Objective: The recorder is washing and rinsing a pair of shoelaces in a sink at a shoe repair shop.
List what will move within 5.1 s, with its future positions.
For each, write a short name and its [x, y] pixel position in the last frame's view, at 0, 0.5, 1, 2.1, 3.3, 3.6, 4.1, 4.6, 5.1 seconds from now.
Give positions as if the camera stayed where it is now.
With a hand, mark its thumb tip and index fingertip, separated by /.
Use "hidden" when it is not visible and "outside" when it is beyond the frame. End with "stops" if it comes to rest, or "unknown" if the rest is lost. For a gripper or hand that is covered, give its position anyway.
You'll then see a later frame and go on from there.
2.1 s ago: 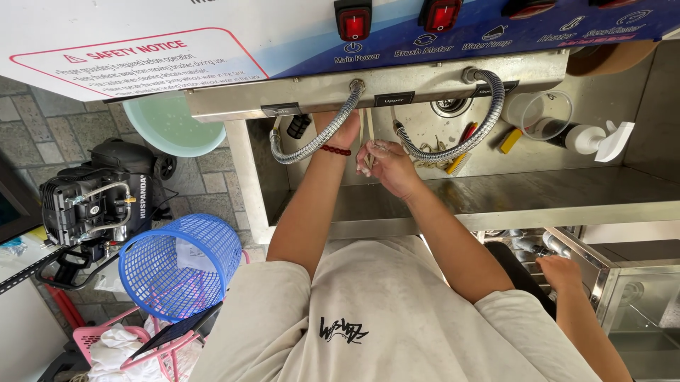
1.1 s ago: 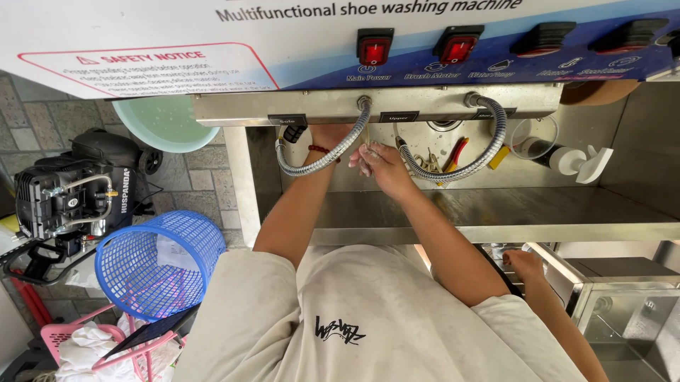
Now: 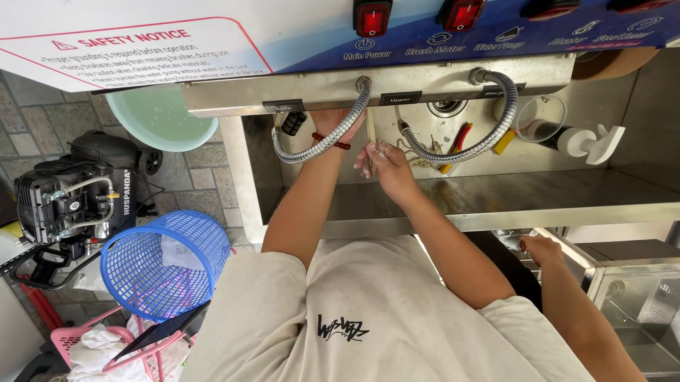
left hand: [309, 86]/[338, 72] [325, 96]/[340, 90] [334, 97]/[342, 90] [349, 121]/[347, 118] [350, 96]/[352, 94] [350, 97]/[352, 94] [359, 99]/[362, 96] [346, 112]/[357, 118] [341, 129]/[345, 134]
right hand: [370, 145]/[362, 158] [377, 150]/[370, 164] [375, 130]/[369, 142] [372, 142]/[367, 155] [368, 133]/[356, 132] [379, 123]/[373, 115] [367, 104]/[364, 113] [368, 136]/[362, 136] [369, 146]/[363, 145]

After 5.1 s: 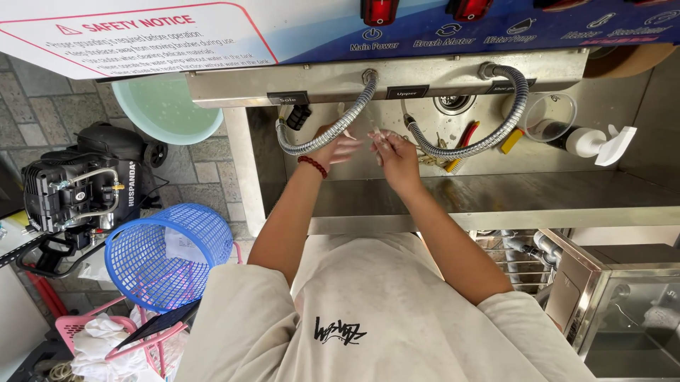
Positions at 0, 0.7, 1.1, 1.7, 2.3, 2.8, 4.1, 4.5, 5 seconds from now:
cream shoelace: [376, 129] [380, 127] [377, 116] [378, 122] [383, 119] [381, 117] [393, 110] [377, 122] [334, 144]
left hand: [348, 120]/[353, 125] [338, 82]/[347, 76] [326, 79]/[343, 72] [318, 83]/[346, 68] [325, 85]/[352, 73] [322, 86]/[351, 72] [327, 77]/[357, 64] [343, 83]/[349, 80] [324, 168]/[321, 157]
right hand: [377, 139]/[371, 137] [380, 145]/[372, 147] [377, 127]/[368, 134] [379, 136]/[370, 138] [385, 130]/[379, 132] [385, 125]/[383, 132] [392, 90]/[390, 83] [382, 134]/[376, 132] [431, 154]/[439, 142]

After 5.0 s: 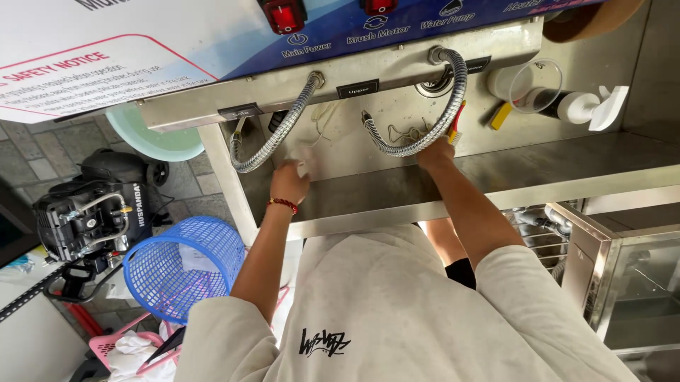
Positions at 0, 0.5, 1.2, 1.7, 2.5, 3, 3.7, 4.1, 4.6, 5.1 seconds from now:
cream shoelace: [310, 149] [251, 176] stops
cream shoelace: [409, 136] [385, 161] [345, 142] [343, 124] [344, 125] [342, 115] [344, 115] [345, 115] [344, 118] [344, 131]
left hand: [308, 172]/[303, 162] [375, 162]/[379, 141] [344, 160]/[343, 145] [340, 99]/[349, 99] [334, 94]/[336, 90] [313, 84]/[321, 77] [317, 87]/[322, 81] [318, 81]/[324, 74] [315, 80]/[320, 71] [326, 93]/[329, 89]
right hand: [415, 142]/[422, 128] [394, 159]/[389, 142] [361, 133]/[357, 128] [353, 110]/[340, 115] [350, 142]/[344, 154] [347, 124]/[340, 126] [348, 118]/[343, 122] [352, 119]/[347, 126] [352, 128]/[347, 135] [353, 154]/[349, 164]

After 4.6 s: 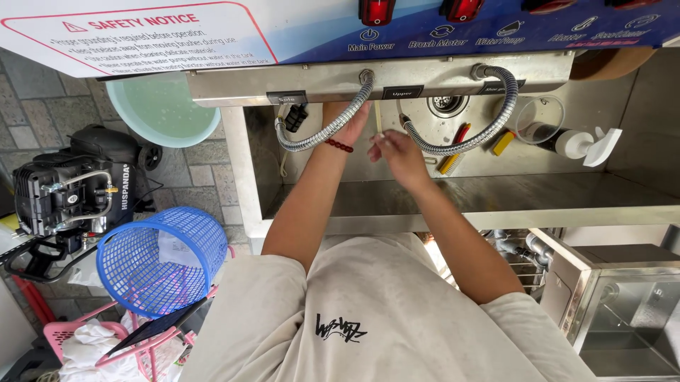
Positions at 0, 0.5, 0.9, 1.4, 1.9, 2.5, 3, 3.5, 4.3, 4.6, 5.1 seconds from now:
left hand: [348, 83]/[353, 76] [356, 97]/[358, 94] [350, 86]/[351, 82] [326, 69]/[335, 63] [321, 81]/[339, 73] [362, 95]/[379, 95] [359, 84]/[366, 87] [335, 80]/[367, 72] [327, 79]/[349, 67] [325, 82]/[345, 69] [341, 81]/[349, 80]
right hand: [380, 132]/[373, 139] [377, 158]/[370, 167] [378, 130]/[370, 139] [382, 129]/[373, 137] [379, 130]/[369, 135] [383, 128]/[375, 134] [381, 127]/[372, 135] [380, 137]/[371, 145] [387, 123]/[379, 134] [381, 130]/[373, 140] [381, 137]/[371, 139]

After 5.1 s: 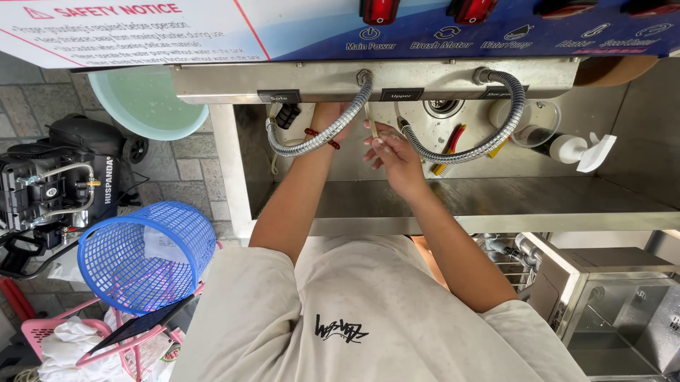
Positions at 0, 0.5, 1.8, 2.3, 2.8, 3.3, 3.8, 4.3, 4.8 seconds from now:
left hand: [337, 78]/[345, 77] [351, 105]/[363, 112] [361, 101]/[366, 102] [360, 90]/[369, 89] [347, 74]/[359, 72] [345, 77]/[350, 73] [330, 71]/[348, 60] [333, 72]/[359, 61] [309, 85]/[344, 68]
right hand: [378, 139]/[367, 141] [372, 139]/[364, 141] [376, 117]/[373, 114] [376, 127]/[369, 133] [378, 129]/[367, 129] [377, 116]/[372, 122] [377, 117]/[371, 126] [378, 126]/[372, 137] [374, 138]/[369, 149]

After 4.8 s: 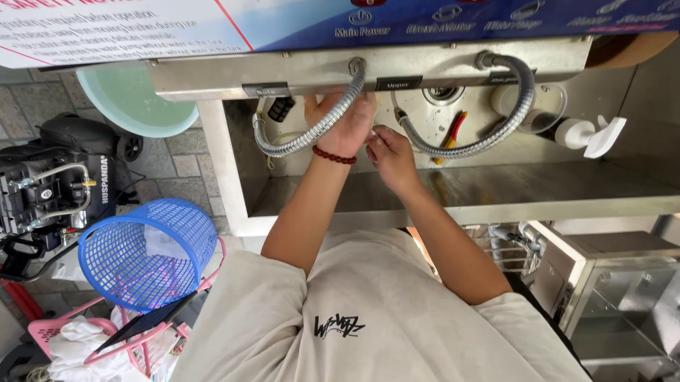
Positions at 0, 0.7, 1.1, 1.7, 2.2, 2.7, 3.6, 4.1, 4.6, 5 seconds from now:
cream shoelace: [376, 126] [377, 104] [376, 110] [374, 117] [377, 132] [376, 114] [377, 114] [377, 118] [378, 113] [378, 111]
left hand: [304, 83]/[339, 65] [307, 72]/[340, 58] [314, 78]/[348, 74] [301, 79]/[333, 62] [294, 86]/[340, 72] [310, 74]/[340, 56] [326, 77]/[350, 70] [316, 77]/[339, 62] [314, 75]/[342, 58] [311, 79]/[340, 64]
right hand: [372, 135]/[368, 147] [376, 113]/[366, 122] [375, 115]/[368, 128] [375, 137]/[369, 150] [377, 155]/[373, 166] [375, 129]/[366, 138] [375, 124]/[366, 137] [376, 125]/[368, 137] [379, 119]/[369, 131] [379, 112]/[369, 124]

